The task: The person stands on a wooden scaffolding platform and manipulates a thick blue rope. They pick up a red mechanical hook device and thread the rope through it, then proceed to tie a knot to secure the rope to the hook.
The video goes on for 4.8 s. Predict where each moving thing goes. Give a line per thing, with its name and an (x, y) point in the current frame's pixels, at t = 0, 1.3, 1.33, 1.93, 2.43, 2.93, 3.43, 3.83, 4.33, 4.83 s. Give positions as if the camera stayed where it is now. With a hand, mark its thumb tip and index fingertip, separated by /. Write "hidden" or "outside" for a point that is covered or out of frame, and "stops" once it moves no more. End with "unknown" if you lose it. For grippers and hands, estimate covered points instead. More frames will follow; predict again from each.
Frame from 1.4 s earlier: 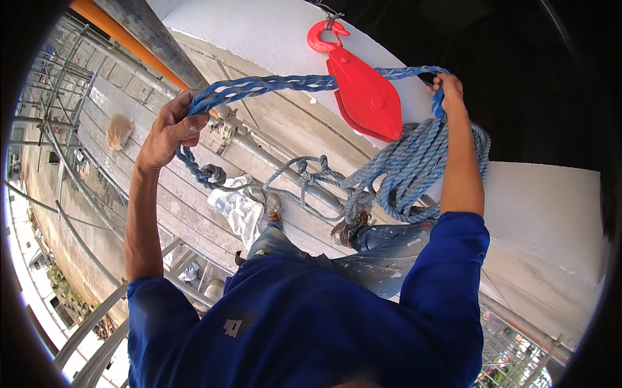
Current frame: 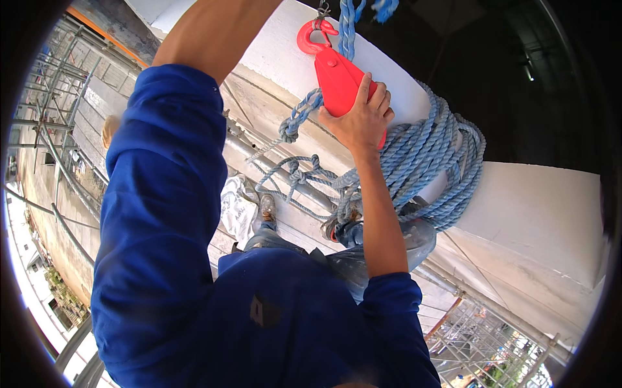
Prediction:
red pulley block with hook: (342, 82) (350, 89) (349, 88) (351, 87) (349, 84) (357, 91) stops
thick blue rope: (428, 160) (436, 172) (436, 168) (433, 166) (428, 167) (425, 170) (436, 175) (425, 167) (460, 218) (429, 230)
left hand: outside (333, 110)/(315, 100) (325, 126)/(308, 117) (167, 230)/(171, 230) (137, 224)/(139, 232) (253, 150)/(250, 133) (364, 120)/(387, 92) (365, 120)/(389, 94) (365, 121)/(387, 94) (374, 125)/(387, 91)
right hand: (328, 110)/(375, 78) (343, 111)/(353, 67) (342, 110)/(352, 66) (341, 107)/(354, 64) (341, 103)/(365, 60) (409, 128)/(453, 132) (426, 167)/(456, 162) (421, 120)/(456, 126) (485, 263)/(489, 263) (440, 290)/(436, 284)

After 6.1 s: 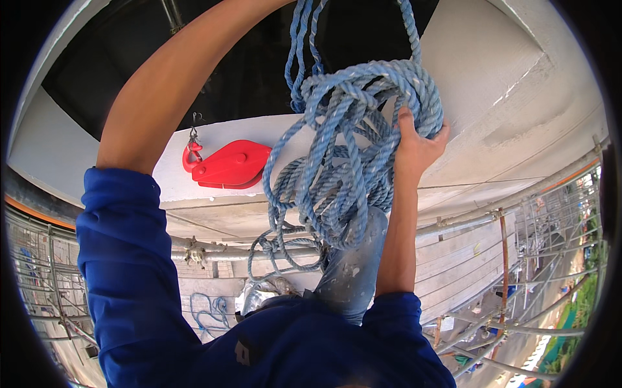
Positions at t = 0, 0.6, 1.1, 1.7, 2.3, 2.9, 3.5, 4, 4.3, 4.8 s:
red pulley block with hook: (229, 165) (229, 165) (229, 165) (229, 165) (229, 165) (230, 165) (238, 179) (219, 181) stops
thick blue rope: (350, 141) (326, 149) (328, 160) (323, 157) (320, 158) (307, 137) stops
left hand: outside (332, 66)/(350, 44) (190, 146)/(183, 129) (265, 310)/(263, 307) (217, 191)/(215, 188) (231, 183)/(226, 177) (236, 188)/(223, 191) (223, 184)/(200, 186) stops
right hand: (405, 108)/(433, 109) (333, 88)/(368, 56) (420, 67)/(446, 64) (285, 131)/(262, 99) (225, 121)/(215, 91) (223, 156)/(222, 160) (254, 169)/(248, 167) (234, 149)/(237, 142) (219, 150)/(217, 145) (216, 153)/(217, 147)

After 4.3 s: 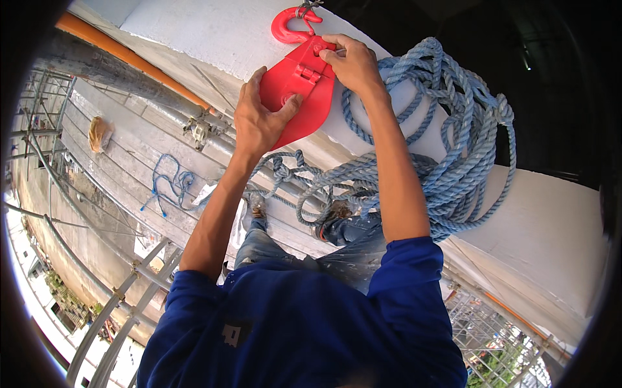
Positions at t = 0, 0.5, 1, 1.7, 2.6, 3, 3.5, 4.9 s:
red pulley block with hook: (299, 89) (298, 90) (300, 93) (289, 84) (349, 91) (340, 64) (367, 89) (371, 103)
left hand: (300, 98)/(265, 71) (300, 100)/(266, 72) (298, 92)/(267, 68) (267, 126)/(279, 56) (333, 147)/(325, 64) (350, 122)/(316, 50) (360, 139)/(335, 59) (442, 51)/outside
right hand: (324, 52)/(325, 43) (319, 53)/(324, 47) (331, 40)/(327, 48) (281, 53)/(310, 50) (390, 80)/(389, 47) (369, 79)/(364, 35) (444, 54)/(386, 37) (443, 70)/(403, 50)

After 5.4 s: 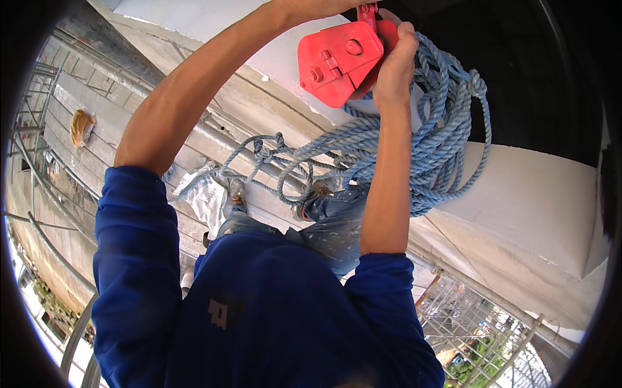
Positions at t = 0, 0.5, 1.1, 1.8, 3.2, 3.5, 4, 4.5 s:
red pulley block with hook: (342, 60) (321, 49) (312, 39) (287, 51) (273, 50) (274, 45) (277, 45) (302, 40)
left hand: outside (407, 3)/(446, 11) (386, 12)/(425, 15) (275, 2)/outside (236, 29)/(241, 29) (252, 20)/(251, 16) (321, 66)/(319, 53) (217, 188)/(215, 186)
right hand: (411, 27)/(376, 14) (312, 57)/(338, 29) (313, 60)/(325, 34) (284, 40)/(286, 14) (271, 60)/(286, 24) (258, 72)/(281, 17) (302, 92)/(321, 25) (298, 75)/(322, 24)

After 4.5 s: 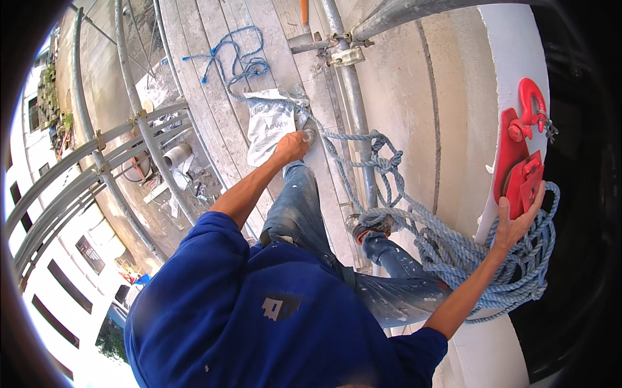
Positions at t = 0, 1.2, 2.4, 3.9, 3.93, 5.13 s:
red pulley block with hook: (520, 163) (546, 203) (512, 147) (555, 267) (555, 267) (498, 142)
thick blue rope: (481, 262) (420, 229) hidden hidden hidden (515, 299)
left hand: (307, 144)/(305, 138) (267, 98)/(275, 96) unknown
right hand: (503, 197)/(543, 184) (530, 205)/(555, 193) (493, 181)/(535, 166) unknown

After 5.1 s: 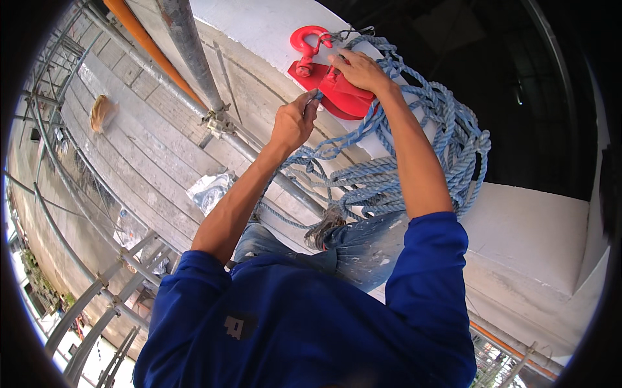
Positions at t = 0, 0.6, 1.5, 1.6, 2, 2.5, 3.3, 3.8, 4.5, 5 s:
red pulley block with hook: (332, 85) (325, 80) (323, 75) (329, 80) (327, 81) (325, 81) (320, 80) (322, 79) (337, 87) (334, 91)
left hand: (317, 106)/(309, 89) (317, 111)/(313, 103) (299, 38)/(292, 32) (311, 37)/(301, 35) (318, 34)/(303, 29) (320, 32)/(303, 26) (271, 42)/(260, 47) (270, 44)/(256, 49) (286, 55)/(267, 67) (275, 71)/(258, 67)
right hand: (328, 59)/(341, 49) (315, 69)/(320, 51) (301, 84)/(315, 49) (307, 88)/(320, 55) (301, 90)/(315, 60) (303, 83)/(310, 57) (301, 83)/(316, 55) (304, 78)/(319, 55) (323, 82)/(339, 64) (319, 94)/(328, 69)

